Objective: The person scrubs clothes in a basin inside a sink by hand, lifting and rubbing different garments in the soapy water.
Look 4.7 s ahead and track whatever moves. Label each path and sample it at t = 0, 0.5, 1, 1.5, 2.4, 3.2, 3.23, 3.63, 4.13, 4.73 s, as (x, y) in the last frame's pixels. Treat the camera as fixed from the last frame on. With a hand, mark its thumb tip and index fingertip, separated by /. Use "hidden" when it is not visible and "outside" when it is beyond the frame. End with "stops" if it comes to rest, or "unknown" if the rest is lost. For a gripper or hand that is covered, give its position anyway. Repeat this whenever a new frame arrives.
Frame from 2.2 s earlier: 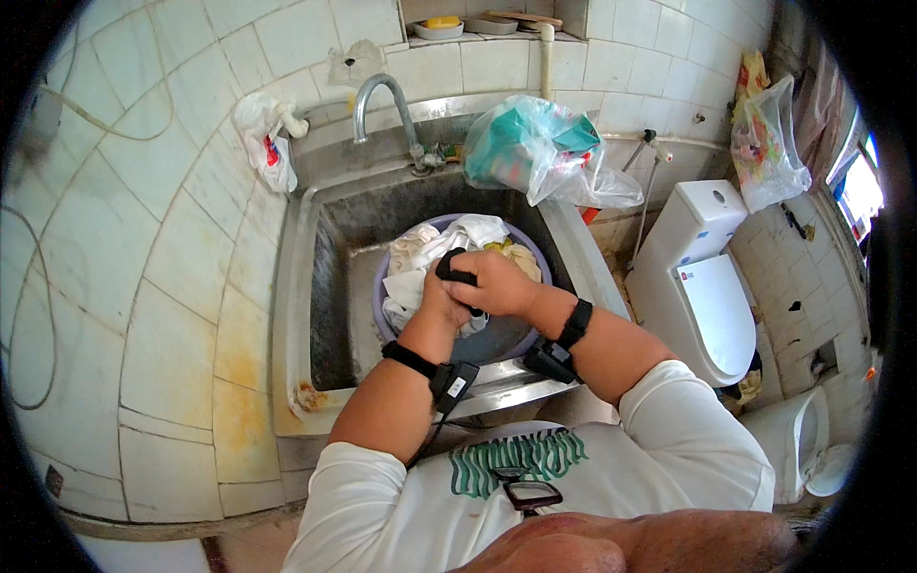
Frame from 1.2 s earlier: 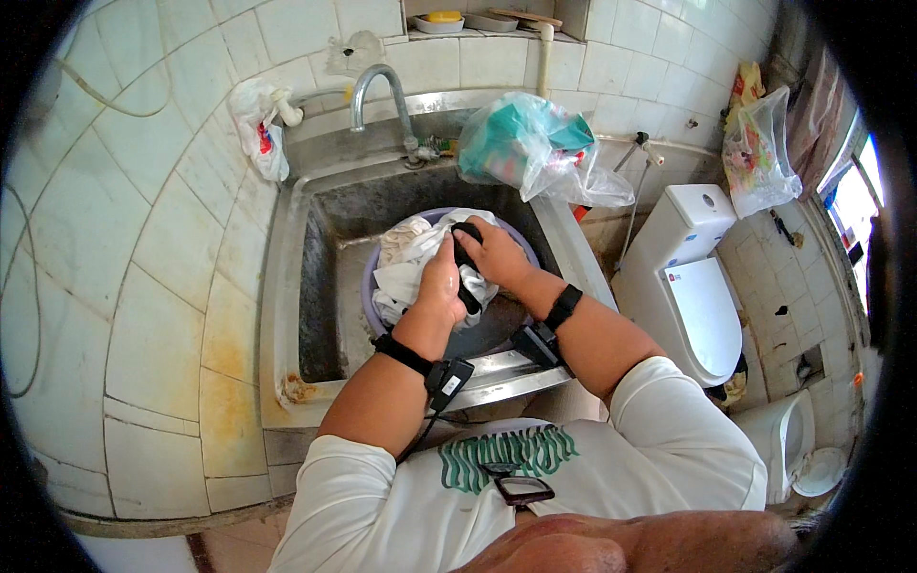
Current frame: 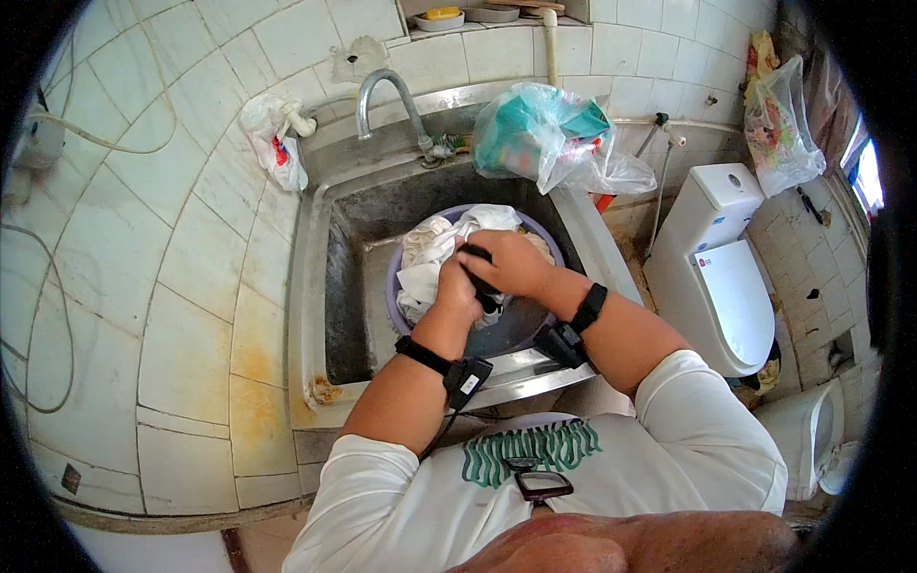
white printed T-shirt with black trim: (473, 266) (476, 265) (482, 263) (476, 264) (486, 267) (473, 262) (473, 262) (492, 266) (481, 258) (496, 244)
left hand: (457, 238)/(485, 239) (462, 238)/(484, 239) (468, 225)/(498, 232) (457, 224)/(466, 224) (463, 228)/(481, 231) (455, 232)/(482, 234) (456, 234)/(483, 234) (472, 226)/(486, 232) (456, 219)/(455, 220) (485, 271)/(475, 251)
right hand: (465, 258)/(470, 249) (468, 249)/(475, 243) (486, 220)/(499, 220) (479, 222)/(480, 224) (479, 239)/(483, 233) (463, 255)/(473, 253) (463, 253)/(473, 252) (485, 228)/(491, 229) (486, 227)/(487, 212) (517, 197)/(512, 176)

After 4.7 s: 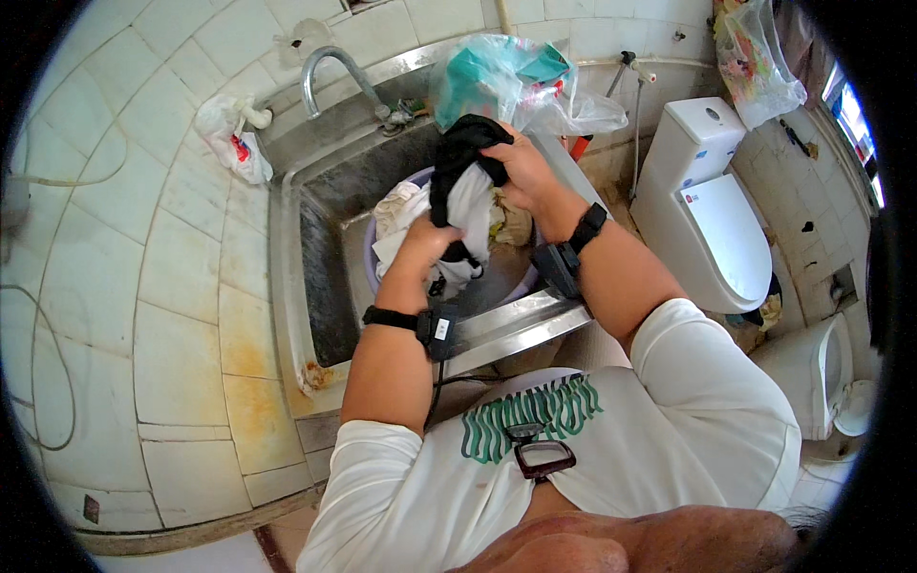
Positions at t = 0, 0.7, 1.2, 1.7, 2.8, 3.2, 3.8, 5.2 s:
white printed T-shirt with black trim: (466, 201) (459, 251) (458, 245) (459, 238) (464, 222) (459, 220) (448, 224) (465, 224)
left hand: (459, 230)/(448, 212) (443, 258)/(459, 245) (466, 273)/(467, 259) (467, 235)/(457, 243) (429, 194)/(450, 195) (428, 188)/(459, 189) (427, 197)/(448, 192) (440, 195)/(462, 194)
right hand: (479, 149)/(471, 130) (491, 263)/(479, 255) (496, 285)/(492, 279) (494, 254)/(483, 249) (447, 196)/(463, 194) (446, 186)/(459, 183) (434, 212)/(441, 204) (446, 180)/(458, 189)

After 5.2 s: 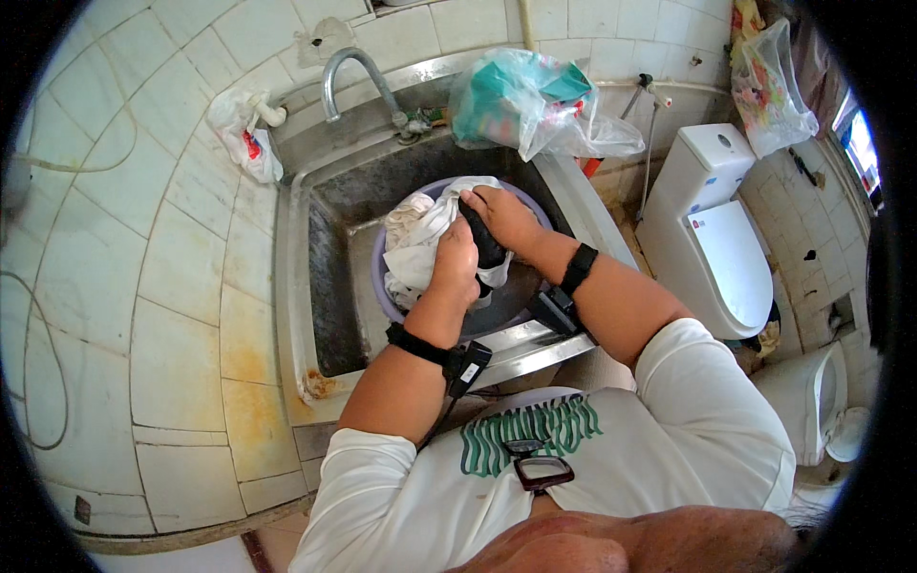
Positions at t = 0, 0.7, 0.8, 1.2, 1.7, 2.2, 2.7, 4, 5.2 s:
white printed T-shirt with black trim: (477, 241) (473, 244) (466, 243) (472, 239) (476, 236) (453, 245) (468, 239) stops
left hand: (454, 210)/(475, 210) (455, 204)/(475, 205) (448, 207)/(469, 205) (454, 215)/(474, 212) (457, 209)/(476, 209) (406, 206)/(431, 200) (436, 203)/(464, 201) (454, 209)/(473, 210) (458, 213)/(480, 213)
right hand: (462, 195)/(472, 205) (459, 197)/(470, 206) (452, 209)/(464, 215) (460, 199)/(472, 211) (463, 194)/(474, 200) (447, 228)/(456, 212) (459, 196)/(463, 191) (462, 202)/(460, 198) (460, 205)/(469, 208)

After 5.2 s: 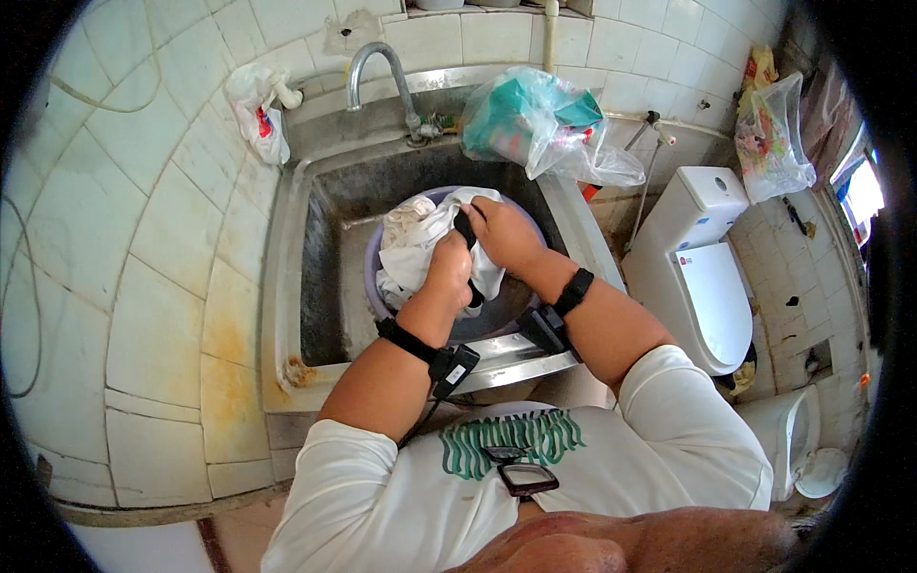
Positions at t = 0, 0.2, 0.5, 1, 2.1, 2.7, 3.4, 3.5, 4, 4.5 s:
white printed T-shirt with black trim: (470, 246) (455, 249) (471, 244) (475, 244) (464, 232) (466, 263) (452, 258) (453, 256) (455, 254) (469, 232)
left hand: (462, 220)/(483, 223) (453, 217)/(477, 219) (467, 218)/(486, 224) (466, 219)/(486, 227) (453, 236)/(437, 215) (459, 302)/(463, 282) (462, 314)/(469, 297) (466, 310)/(468, 296) (440, 219)/(440, 219) (446, 206)/(453, 209)
right hand: (467, 211)/(474, 216) (451, 242)/(457, 234) (469, 207)/(477, 212) (475, 199)/(481, 204) (497, 181)/(499, 180) (481, 266)/(481, 260) (491, 318)/(496, 311) (492, 316)/(494, 307) (479, 277)/(492, 278) (485, 189)/(485, 182)

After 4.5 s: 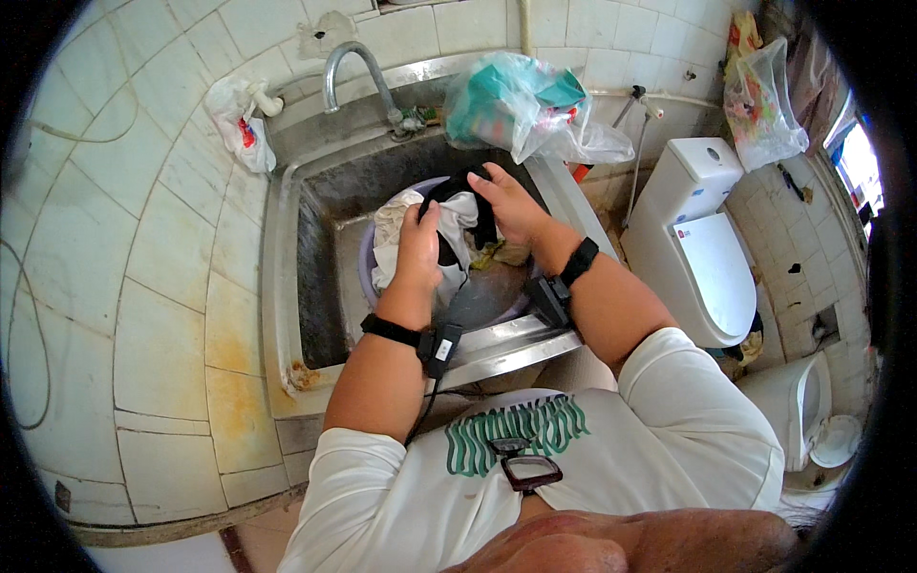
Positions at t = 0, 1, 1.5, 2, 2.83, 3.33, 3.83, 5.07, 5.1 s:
white printed T-shirt with black trim: (456, 223) (445, 237) (454, 236) (454, 240) (454, 238) (454, 238) (461, 237) (436, 231) (436, 231)
left hand: (430, 200)/(438, 202) (426, 210)/(450, 205) (431, 202)/(452, 201) (427, 207)/(452, 206) (437, 206)/(460, 208) (435, 207)/(460, 206) (446, 201)/(467, 202) (408, 197)/(422, 192) (408, 199)/(425, 194)
right hand: (466, 179)/(467, 171) (434, 223)/(446, 209) (445, 203)/(450, 190) (445, 211)/(457, 208) (445, 218)/(453, 206) (450, 210)/(460, 201) (458, 196)/(467, 191) (433, 220)/(438, 191) (431, 226)/(434, 195)

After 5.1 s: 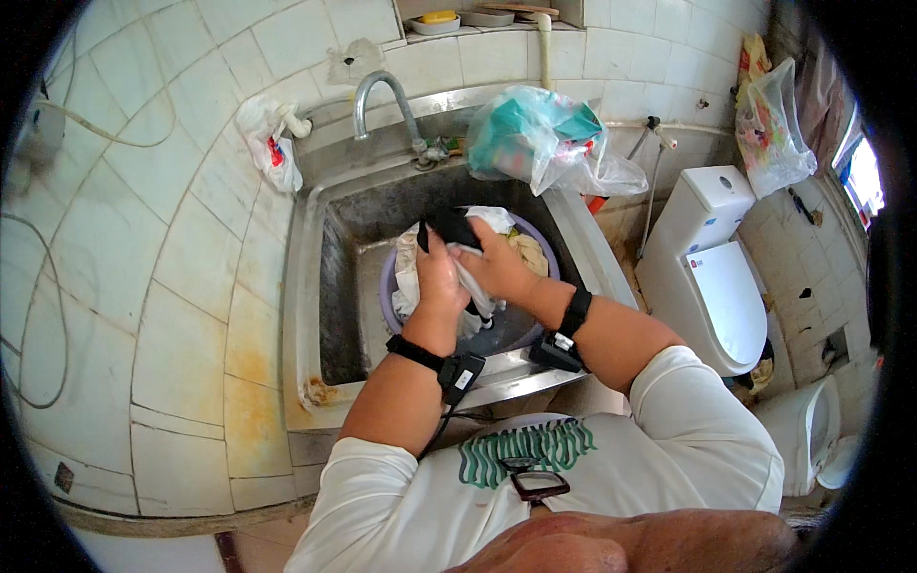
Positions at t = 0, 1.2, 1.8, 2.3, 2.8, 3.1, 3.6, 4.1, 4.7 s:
white printed T-shirt with black trim: (458, 258) (475, 264) (471, 270) (480, 267) (476, 272) (459, 264) (485, 269) (494, 263) (445, 259)
left hand: (433, 225)/(449, 222) (450, 233)/(472, 229) (454, 237)/(478, 236) (464, 230)/(489, 232) (452, 230)/(468, 227) (453, 241)/(468, 234) (461, 238)/(486, 235) (487, 294)/(482, 275) (387, 193)/(378, 188)
right hand: (454, 253)/(457, 223) (463, 239)/(470, 225) (456, 249)/(468, 243) (481, 213)/(486, 220) (465, 232)/(473, 216) (451, 266)/(457, 246) (488, 199)/(483, 211) (513, 174)/(506, 198) (491, 217)/(500, 213)

